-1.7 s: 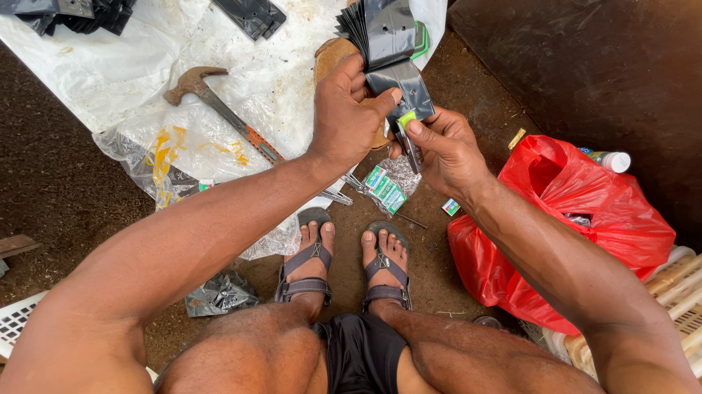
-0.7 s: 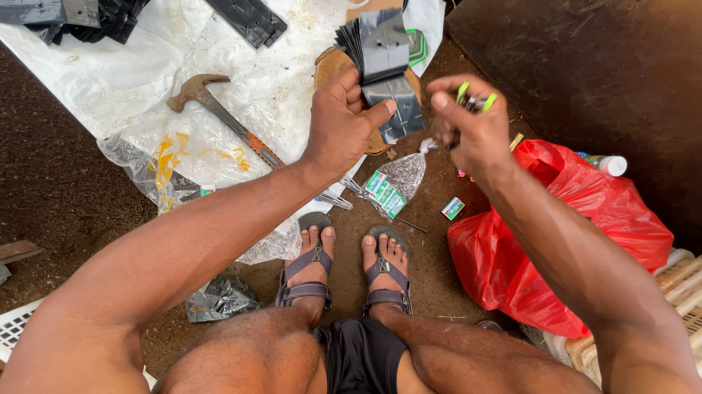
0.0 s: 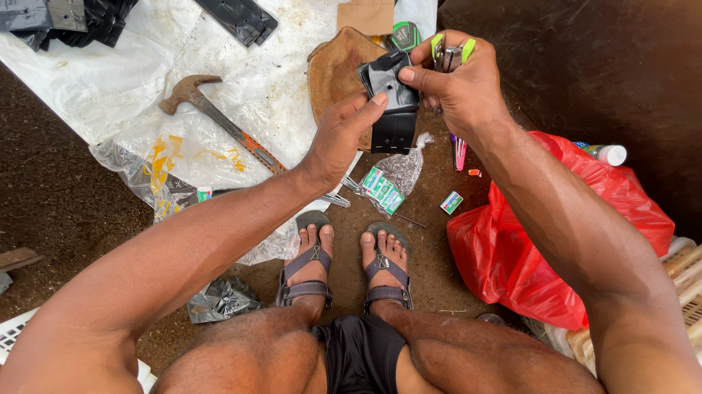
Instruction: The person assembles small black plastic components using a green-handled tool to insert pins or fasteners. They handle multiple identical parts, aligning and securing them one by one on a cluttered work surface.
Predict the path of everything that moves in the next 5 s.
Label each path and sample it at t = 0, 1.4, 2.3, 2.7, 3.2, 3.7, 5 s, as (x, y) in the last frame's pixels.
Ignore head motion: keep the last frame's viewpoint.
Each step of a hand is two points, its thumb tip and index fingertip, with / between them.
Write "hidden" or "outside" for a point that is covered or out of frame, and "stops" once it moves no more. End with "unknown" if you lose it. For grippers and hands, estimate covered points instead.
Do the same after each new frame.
bundle of black plastic bags: (392, 96) (353, 60) (361, 66) stops
green-tipped metal stapler: (451, 55) (408, 150) (400, 139) (401, 135) (400, 134) (407, 128) (408, 126)
left hand: (377, 99)/(393, 113) (367, 90)/(361, 66) (376, 95)/(368, 77) stops
right hand: (401, 74)/(416, 61) (417, 138)/(386, 126) (402, 118)/(388, 122) (401, 115)/(389, 121) (398, 116)/(390, 119) (411, 107)/(397, 112) (414, 107)/(398, 110)

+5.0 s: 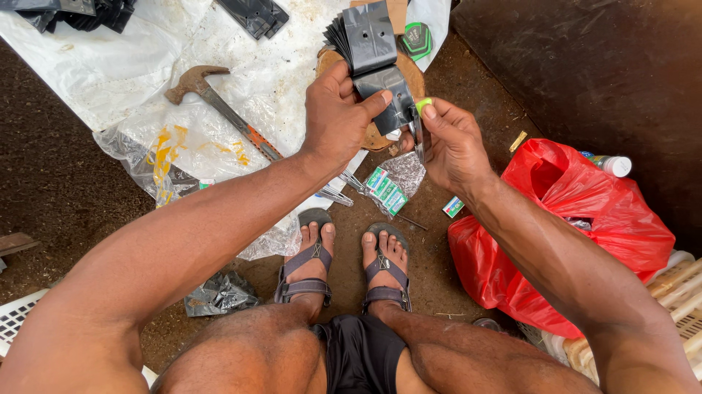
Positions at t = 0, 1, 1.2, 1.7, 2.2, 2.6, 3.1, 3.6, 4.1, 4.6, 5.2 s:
bundle of black plastic bags: (374, 63) (379, 62) (380, 65) (399, 89) (404, 81) (391, 76) (371, 64) (372, 63) (373, 66) stops
green-tipped metal stapler: (420, 127) (400, 135) (398, 141) (467, 61) (477, 78) (481, 102) (438, 124) (407, 143) (406, 134) (404, 134) (416, 130)
left hand: (387, 95)/(382, 74) (393, 93)/(385, 74) (393, 96)/(385, 76) (392, 93)/(405, 99) (391, 85)/(403, 104) (381, 79)/(397, 92) (383, 87)/(377, 72) (389, 92)/(381, 71) stops
right hand: (428, 108)/(411, 110) (400, 119)/(391, 117) (398, 128)/(391, 125) (417, 64)/(433, 63) (432, 71)/(438, 67) (433, 90)/(435, 83) (435, 127)/(420, 107) (413, 121)/(396, 121) (409, 111)/(396, 117) (403, 112)/(394, 117) (420, 107)/(406, 113)

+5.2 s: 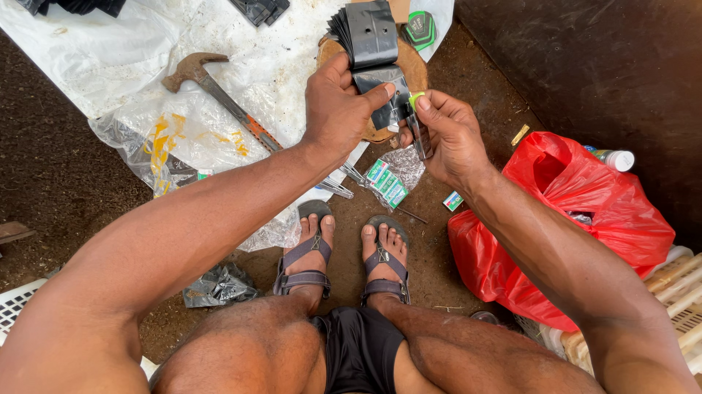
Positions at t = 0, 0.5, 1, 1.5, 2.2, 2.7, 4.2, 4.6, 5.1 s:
bundle of black plastic bags: (374, 60) (374, 60) (376, 55) (379, 54) (383, 63) (396, 76) (365, 50) stops
green-tipped metal stapler: (417, 123) (416, 121) (398, 130) (396, 130) (437, 110) (461, 54) (410, 145) (399, 132) (400, 125)
left hand: (389, 88)/(382, 65) (391, 87)/(383, 64) (394, 81)/(385, 63) (397, 81)/(386, 63) (382, 70)/(391, 63) (402, 100)/(405, 95) (380, 81)/(373, 54) (387, 80)/(376, 55) (387, 80)/(376, 61)
right hand: (421, 99)/(407, 105) (422, 97)/(408, 107) (403, 111)/(390, 113) (393, 111)/(385, 111) (403, 114)/(409, 115) (414, 61)/(426, 62) (421, 123)/(400, 124) (409, 110)/(393, 112) (404, 102)/(393, 108)

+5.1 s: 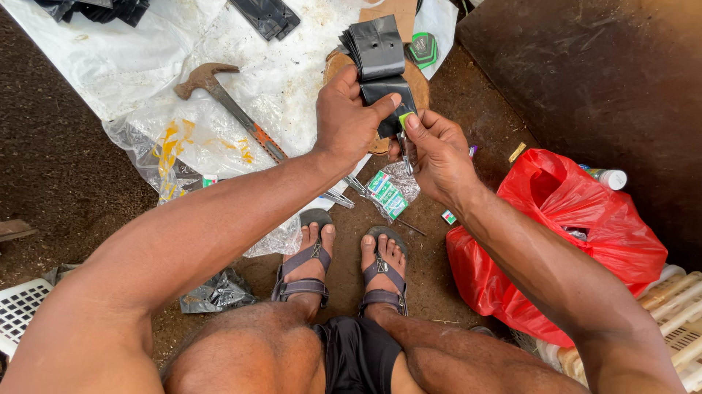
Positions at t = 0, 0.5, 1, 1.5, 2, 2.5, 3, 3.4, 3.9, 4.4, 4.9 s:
bundle of black plastic bags: (381, 71) (382, 72) (379, 76) (381, 78) (387, 72) (389, 75) (391, 70) (408, 92) (405, 94) (383, 69) (377, 63)
green-tipped metal stapler: (407, 139) (406, 136) (415, 137) (415, 137) (400, 145) (398, 143) (441, 122) (470, 71) (477, 88) (467, 137) (414, 146)
left hand: (397, 97)/(387, 79) (397, 99)/(388, 81) (394, 101)/(386, 83) (395, 104)/(387, 86) (401, 98)/(391, 80) (403, 98)/(393, 84) (392, 88)/(394, 80) (407, 116)/(412, 107) (387, 83)/(400, 99) (392, 94)/(391, 73) (392, 92)/(386, 69)
right hand: (413, 118)/(402, 123) (410, 114)/(402, 121) (424, 112)/(411, 122) (418, 115)/(409, 122) (408, 126)/(394, 124) (399, 122)/(391, 126) (406, 123)/(415, 119) (425, 71)/(435, 77) (435, 80)/(440, 73) (422, 132)/(427, 123) (422, 129)/(405, 128)

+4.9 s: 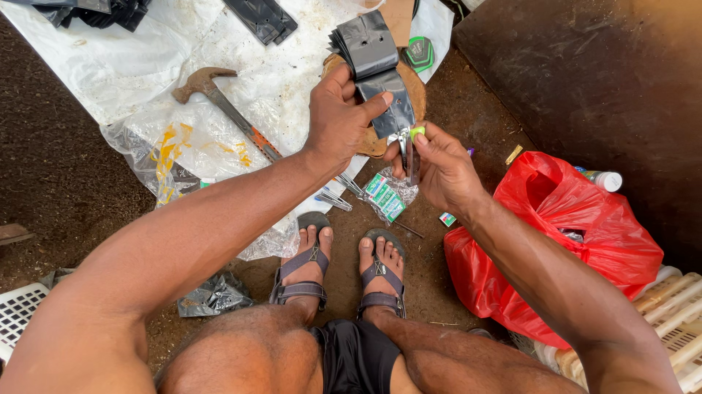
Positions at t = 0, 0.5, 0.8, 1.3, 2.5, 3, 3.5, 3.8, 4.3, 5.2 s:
bundle of black plastic bags: (374, 69) (382, 72) (381, 73) (380, 76) (377, 73) (385, 72) (386, 74) (380, 75) (387, 85) (406, 97)
green-tipped metal stapler: (411, 151) (410, 144) (409, 142) (407, 143) (416, 141) (400, 147) (398, 145) (419, 144) (452, 117) (476, 111)
left hand: (388, 97)/(383, 74) (396, 101)/(389, 79) (395, 102)/(388, 80) (394, 103)/(388, 83) (391, 101)/(386, 80) (397, 100)/(392, 83) (398, 101)/(391, 84) (392, 103)/(387, 80) (387, 107)/(395, 94) (387, 92)/(403, 109)
right hand: (419, 134)/(402, 133) (417, 125)/(400, 123) (413, 124)/(400, 125) (407, 125)/(399, 128) (427, 123)/(408, 124) (405, 131)/(393, 130) (394, 130)/(389, 131) (406, 133)/(404, 131) (426, 111)/(425, 104) (443, 93)/(446, 89)

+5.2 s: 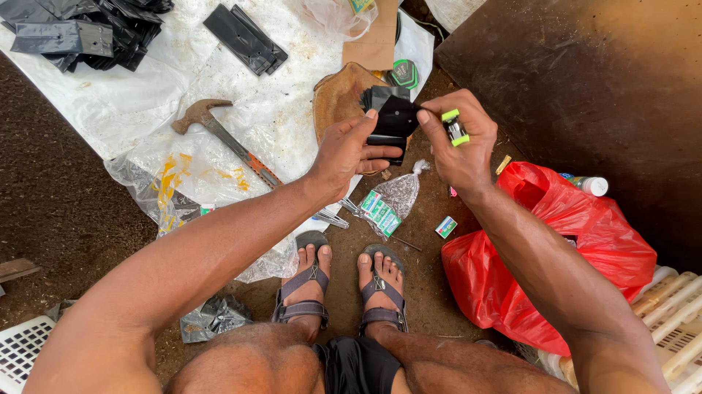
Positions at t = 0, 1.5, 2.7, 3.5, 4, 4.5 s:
bundle of black plastic bags: (389, 118) (369, 100) (367, 100) (372, 97) (373, 97) (390, 117)
green-tipped metal stapler: (454, 128) (397, 161) (405, 155) (388, 162) (384, 164) (450, 110)
left hand: (372, 115)/(389, 129) (382, 123)/(376, 107) (379, 125)/(374, 107) (385, 121)/(378, 104) (381, 125)/(376, 109) (387, 143)/(393, 129)
right hand: (423, 113)/(425, 110) (400, 145)/(390, 148) (409, 138)/(399, 142) (391, 148)/(380, 146) (387, 154)/(380, 150) (416, 108)/(422, 105)

